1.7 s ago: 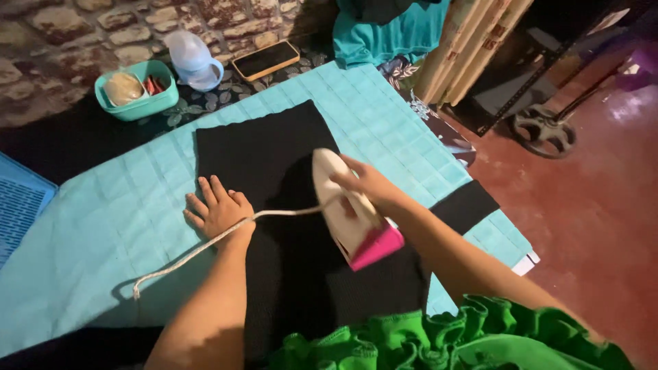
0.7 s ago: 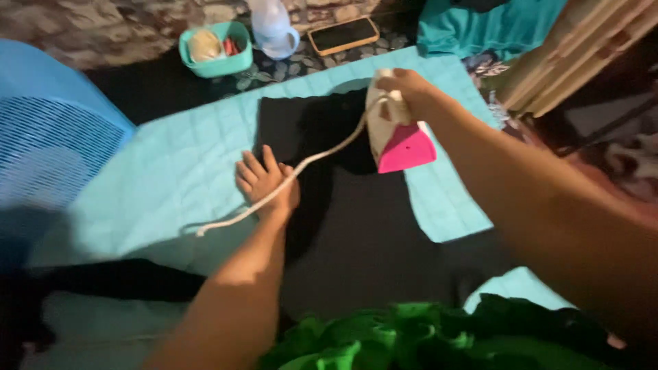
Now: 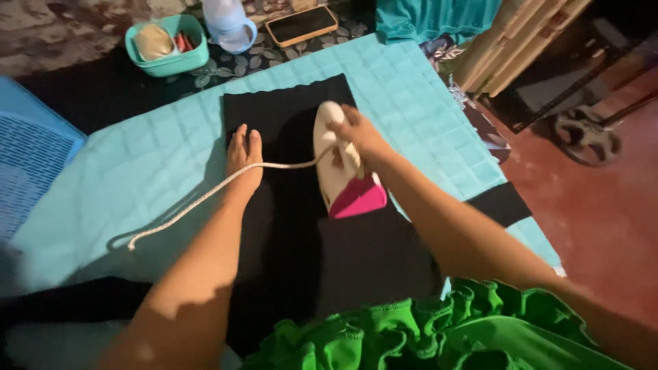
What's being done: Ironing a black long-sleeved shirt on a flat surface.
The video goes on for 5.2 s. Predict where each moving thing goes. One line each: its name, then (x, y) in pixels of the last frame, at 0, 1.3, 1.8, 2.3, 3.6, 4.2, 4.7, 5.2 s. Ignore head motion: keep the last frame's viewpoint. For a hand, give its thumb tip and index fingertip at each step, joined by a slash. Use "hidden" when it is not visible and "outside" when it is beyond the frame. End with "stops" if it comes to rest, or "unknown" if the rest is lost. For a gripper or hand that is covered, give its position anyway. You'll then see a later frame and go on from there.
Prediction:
white and pink clothes iron: (345, 164) (330, 149) (346, 199) (323, 167) (312, 159) (324, 198) (314, 180) (297, 176)
left hand: (255, 132)/(245, 124) (260, 147)/(249, 136) (259, 146)/(245, 135) (259, 147)/(246, 136) (256, 144)/(245, 134) (258, 146)/(247, 135) (248, 143)/(239, 130) (232, 141)/(225, 129)
right hand: (330, 124)/(338, 107) (309, 113)/(311, 100) (329, 167)/(332, 146) (299, 134)/(308, 116) (288, 122)/(296, 108) (302, 167)/(312, 144) (292, 144)/(292, 133) (270, 140)/(277, 122)

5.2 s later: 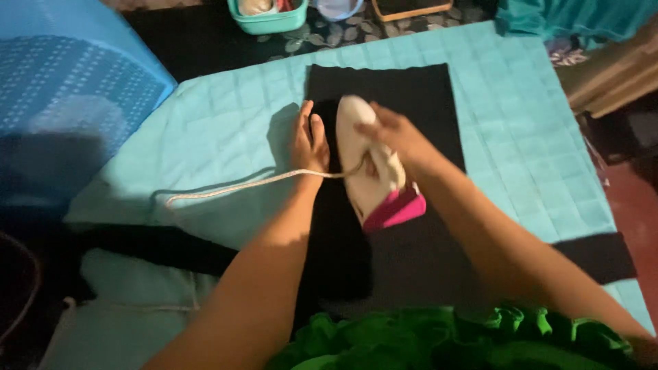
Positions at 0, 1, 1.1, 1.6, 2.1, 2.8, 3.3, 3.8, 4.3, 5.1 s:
white and pink clothes iron: (375, 166) (349, 140) (343, 128) (376, 242) (396, 228) (414, 233) (406, 231) (389, 196) (397, 180) (412, 161)
left hand: (315, 116)/(309, 102) (277, 99)/(280, 90) (280, 95)/(281, 87) (317, 140)/(325, 131) (336, 166)/(337, 155) (350, 159)/(336, 144) (349, 148)/(342, 132) (346, 154)/(335, 135) (341, 152)/(329, 134) (342, 152)/(329, 133)
right hand: (360, 125)/(366, 106) (333, 96)/(342, 80) (325, 80)/(335, 72) (365, 213)/(378, 179) (385, 185)/(399, 155) (403, 193)/(414, 161) (394, 193)/(404, 160) (373, 154)/(384, 125) (384, 141)/(395, 112) (401, 115)/(414, 95)

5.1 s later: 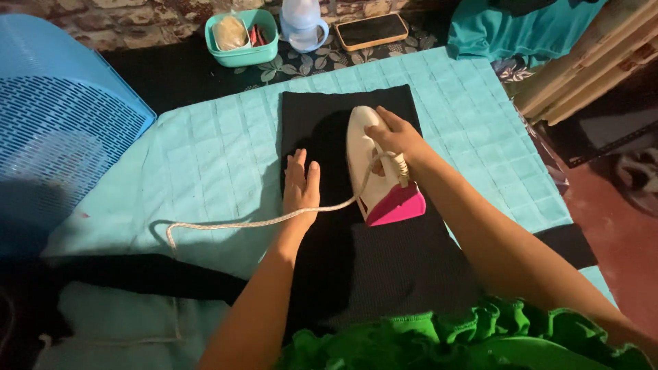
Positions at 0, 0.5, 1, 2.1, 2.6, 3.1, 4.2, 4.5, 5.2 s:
white and pink clothes iron: (381, 169) (397, 237) (387, 162) (386, 153) (417, 207) (407, 174) (417, 294) (419, 253) (424, 293)
left hand: (315, 165)/(302, 150) (316, 165)/(303, 149) (314, 165)/(301, 149) (317, 159)/(298, 137) (312, 150)/(298, 127) (319, 191)/(288, 161) (299, 233)/(302, 210) (319, 221)/(316, 202) (331, 236)/(314, 208)
right hand: (365, 127)/(377, 108) (384, 204)/(393, 175) (374, 120)/(384, 102) (375, 111)/(373, 97) (409, 168)/(416, 147) (395, 131)/(404, 110) (410, 261)/(409, 225) (412, 214)/(414, 187) (412, 261)/(415, 224)

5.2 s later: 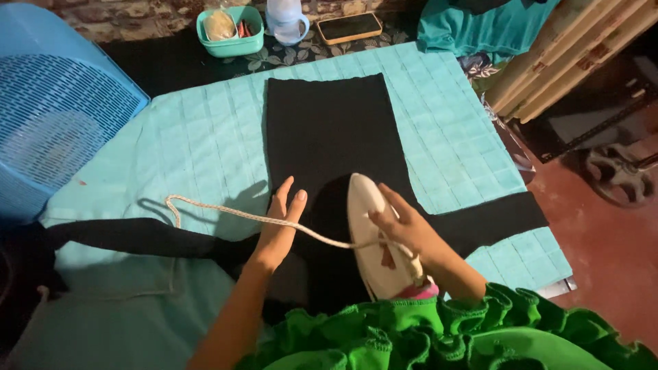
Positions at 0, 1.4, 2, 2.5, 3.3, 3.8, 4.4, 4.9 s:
white and pink clothes iron: (386, 243) (335, 213) (339, 242) (318, 209) (321, 135) (340, 183) (326, 127) (356, 178)
left hand: (301, 194)/(289, 177) (271, 185)/(283, 174) (271, 185)/(291, 176) (261, 144)/(286, 138) (270, 107)/(286, 107) (283, 113)/(285, 109) (301, 100)/(303, 93) (300, 108)/(291, 102)
right hand: (372, 211)/(378, 186) (315, 175)/(326, 156) (318, 207)/(324, 179) (303, 172)/(314, 154) (307, 100)/(317, 83) (331, 153)/(344, 134) (312, 91)/(321, 78) (346, 153)/(353, 133)

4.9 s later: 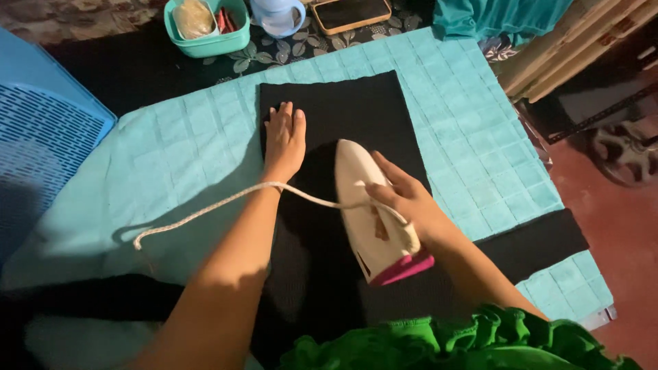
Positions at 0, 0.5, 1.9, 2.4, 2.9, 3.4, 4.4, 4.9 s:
white and pink clothes iron: (377, 216) (378, 153) (398, 239) (395, 197) (414, 328) (401, 251) (354, 239) (329, 238)
left hand: (301, 114)/(288, 102) (315, 126)/(295, 107) (320, 167)/(297, 148) (329, 190)/(302, 166) (336, 294)/(309, 250) (330, 260)/(306, 220) (303, 236)/(289, 205) (273, 221)/(269, 196)
right hand: (367, 190)/(371, 155) (370, 114)/(379, 93) (393, 209)/(399, 176) (389, 154)/(397, 130) (409, 303)/(410, 253) (399, 219)/(400, 184) (342, 201)/(350, 168) (315, 208)/(325, 173)

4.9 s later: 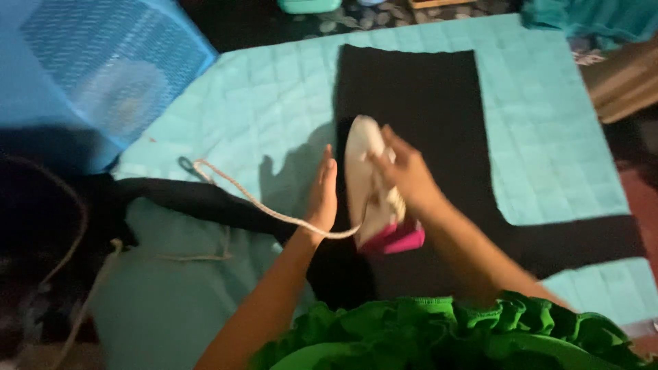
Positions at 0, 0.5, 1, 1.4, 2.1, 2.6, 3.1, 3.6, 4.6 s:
white and pink clothes iron: (378, 188) (388, 159) (409, 105) (422, 163) (440, 139) (426, 198) (376, 112) (392, 177) (454, 266)
left hand: (330, 164)/(328, 147) (340, 123)/(331, 104) (369, 132)/(369, 101) (362, 138)/(357, 110) (350, 151)/(340, 125) (339, 148)/(336, 121) (332, 149)/(329, 122) (330, 148)/(331, 124) (336, 169)/(326, 143)
right hand: (372, 156)/(385, 129) (379, 120)/(389, 104) (404, 58)/(409, 48) (423, 117)/(433, 99) (447, 88)/(457, 79) (437, 156)/(443, 134) (365, 66)/(365, 58) (381, 139)/(389, 118) (464, 240)/(469, 210)

